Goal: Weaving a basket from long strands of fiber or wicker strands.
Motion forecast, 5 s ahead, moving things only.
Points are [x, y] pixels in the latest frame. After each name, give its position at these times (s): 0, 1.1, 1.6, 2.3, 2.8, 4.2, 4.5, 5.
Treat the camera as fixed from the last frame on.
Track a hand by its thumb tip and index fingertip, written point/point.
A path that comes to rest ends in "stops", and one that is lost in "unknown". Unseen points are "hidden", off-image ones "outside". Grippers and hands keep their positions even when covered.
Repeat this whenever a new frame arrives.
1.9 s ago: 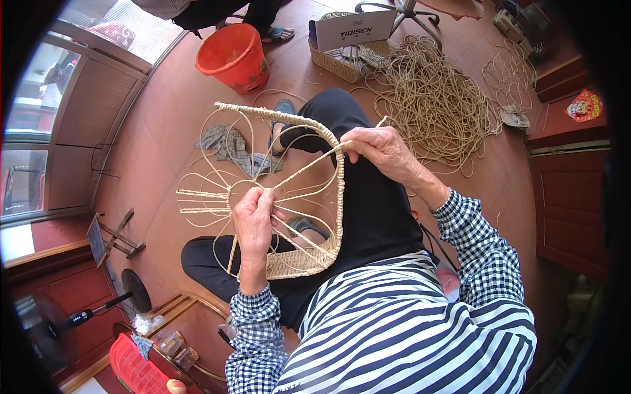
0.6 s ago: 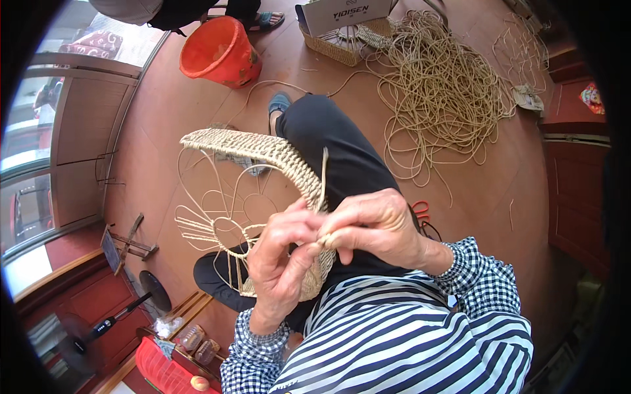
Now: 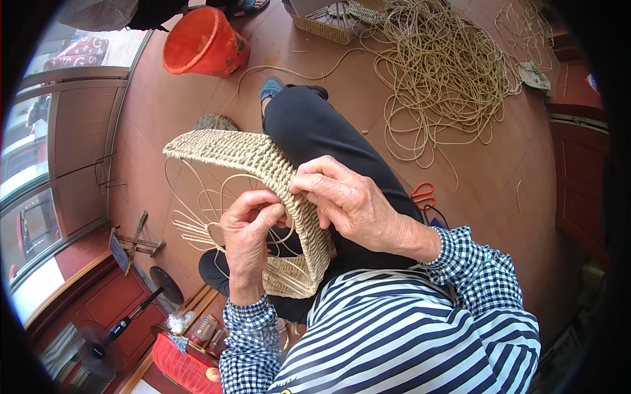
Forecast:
partly woven wire-frame basket: [254, 207] [264, 202] [264, 206] [260, 208] [264, 206] [264, 224] [261, 220] [262, 228]
short fiber strand: [289, 202] [304, 206] [301, 195] [306, 191] [297, 188] [331, 285] [318, 290] [272, 277]
left hand: [278, 206]/[275, 196] [291, 203]/[289, 197] [291, 193]/[293, 193] [298, 188]/[298, 182] [238, 221]/[244, 221] [272, 220]/[266, 224] [270, 213]/[267, 215] [274, 239]/[270, 239]
right hand: [315, 199]/[295, 186] [330, 204]/[313, 192] [318, 194]/[308, 184] [318, 189]/[311, 181] [331, 163]/[323, 150] [341, 280]/[350, 290] [343, 300]/[352, 306] [246, 255]/[238, 254]

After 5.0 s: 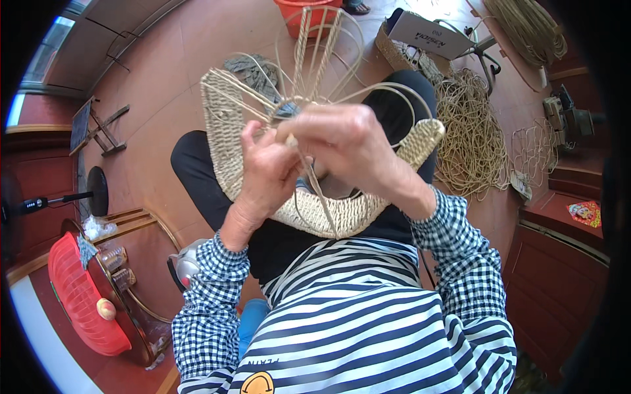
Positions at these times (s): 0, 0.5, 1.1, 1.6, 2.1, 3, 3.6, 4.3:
partly woven wire-frame basket: [301, 143] [279, 148] [280, 142] [286, 139] [277, 142] [256, 163] [279, 151] [287, 142]
short fiber strand: [311, 177] [294, 169] [299, 171] [302, 167] hidden hidden hidden hidden
long fiber strand: [381, 65] [381, 65] [381, 65] [381, 65] [381, 65] [381, 65] [378, 45] [369, 137]
left hand: [303, 160]/[301, 157] [293, 163]/[286, 162] [291, 150]/[288, 149] [299, 152]/[298, 154] [285, 159]/[277, 154] [238, 182]/[231, 191] [259, 169]/[259, 168] [286, 153]/[289, 148]
right hand: [300, 139]/[294, 134] [271, 130]/[269, 124] [307, 154]/[307, 142] [312, 179]/[312, 169] [287, 127]/[282, 151] [350, 109]/[351, 102] [421, 78]/[419, 75] [372, 153]/[358, 143]

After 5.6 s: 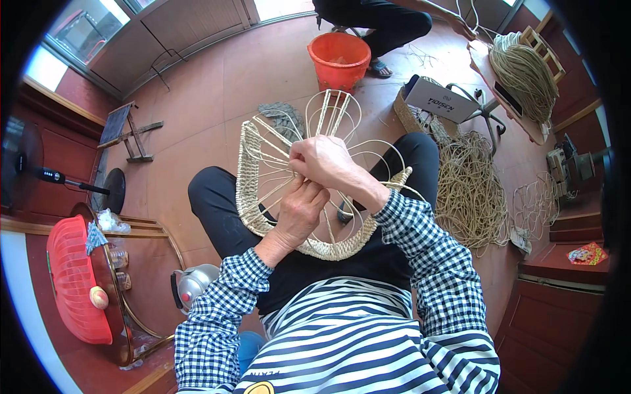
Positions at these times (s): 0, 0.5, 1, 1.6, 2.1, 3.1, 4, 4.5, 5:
long fiber strand: [404, 187] [362, 196] [429, 141] [419, 139] [422, 138] [423, 139] [410, 145] [410, 157] [389, 152]
left hand: [321, 201]/[325, 192] [317, 198]/[323, 192] [315, 206]/[318, 201] [317, 206]/[319, 202] [315, 198]/[319, 193] [318, 183]/[316, 185] [322, 192]/[321, 186] [323, 180]/[319, 186] [321, 185]/[321, 180]
right hand: [294, 165]/[300, 160] [334, 91]/[323, 83] [333, 194]/[334, 186] [330, 197]/[329, 187] [328, 195]/[330, 188] [326, 204]/[329, 194] [335, 205]/[340, 190] [336, 197]/[332, 187] [335, 187]/[337, 180]

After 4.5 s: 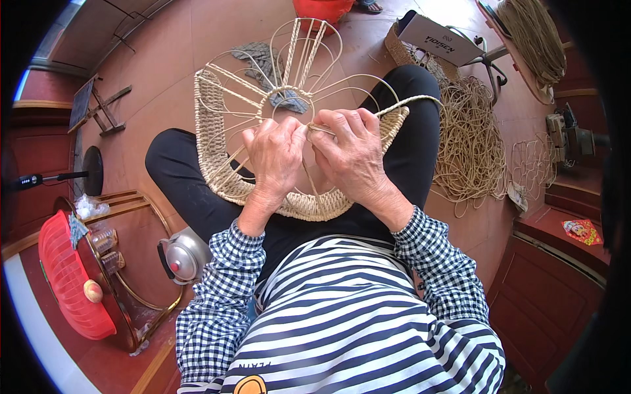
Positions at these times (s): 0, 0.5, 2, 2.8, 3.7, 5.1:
partly woven wire-frame basket: [288, 128] [288, 128] [259, 87] [271, 55] [294, 100] [144, 54]
long fiber strand: [409, 99] [384, 92] [387, 89] [346, 106] [402, 109] [367, 26]
red-handled scissors: hidden hidden hidden [401, 229] [480, 23] hidden
left hand: [305, 127]/[300, 133] [302, 132]/[302, 127] [266, 69]/[263, 80] [247, 34]/[242, 50] [290, 98]/[286, 113] [90, 68]/[100, 65]
right hand: [321, 146]/[315, 135] [318, 135]/[320, 126] [316, 144]/[334, 144] [399, 203]/[400, 202] [492, 32]/[480, 27] [423, 90]/[423, 79]

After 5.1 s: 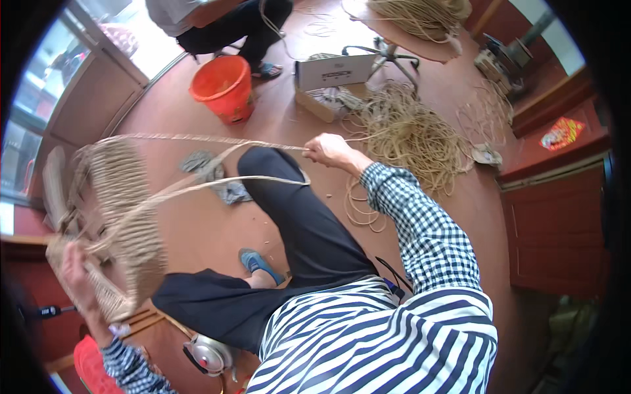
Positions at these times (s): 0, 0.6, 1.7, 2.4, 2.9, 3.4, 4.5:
partly woven wire-frame basket: [107, 227] [126, 212] [163, 233] [174, 217] [216, 239] [210, 242] [203, 242]
long fiber strand: [227, 141] [229, 127] [363, 198] [314, 191] [320, 270] [246, 243] [229, 247]
left hand: [80, 245]/[84, 240] [122, 203]/[121, 208] [159, 214]/[162, 218] [181, 202]/[183, 206] [223, 231]/[224, 234] [223, 239]/[223, 240] [214, 242]/[205, 239]
right hand: [314, 148]/[312, 137] [461, 29]/[450, 20] [598, 192]/[596, 190] [456, 161]/[444, 170] [358, 217]/[342, 190] [245, 252]/[259, 246] [217, 226]/[218, 216]

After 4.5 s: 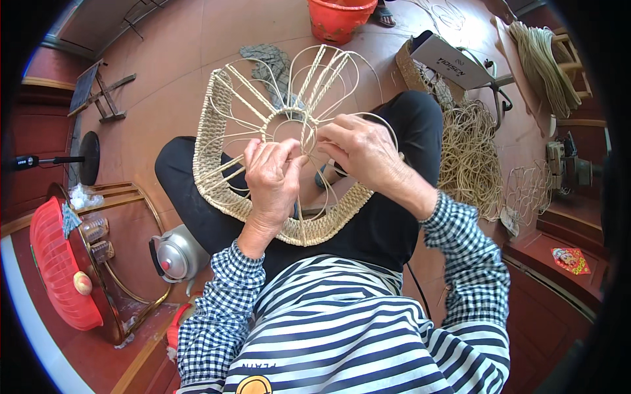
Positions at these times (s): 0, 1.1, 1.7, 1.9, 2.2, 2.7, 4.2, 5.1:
long fiber strand: [320, 169] [329, 188] [327, 191] [328, 192] [328, 191] [379, 168] [375, 175] [323, 148]
left hand: [302, 156]/[297, 148] [297, 154]/[301, 153] [306, 155]/[301, 152] [308, 154]/[304, 152] [304, 160]/[301, 157] [300, 195]/[303, 190] [302, 206]/[306, 203] [289, 168]/[299, 153]
right hand: [322, 144]/[326, 134] [314, 151]/[306, 160] [313, 153]/[310, 153] [314, 153]/[313, 150] [315, 154]/[311, 153] [313, 158]/[306, 159] [314, 161]/[310, 163] [314, 200]/[314, 192]

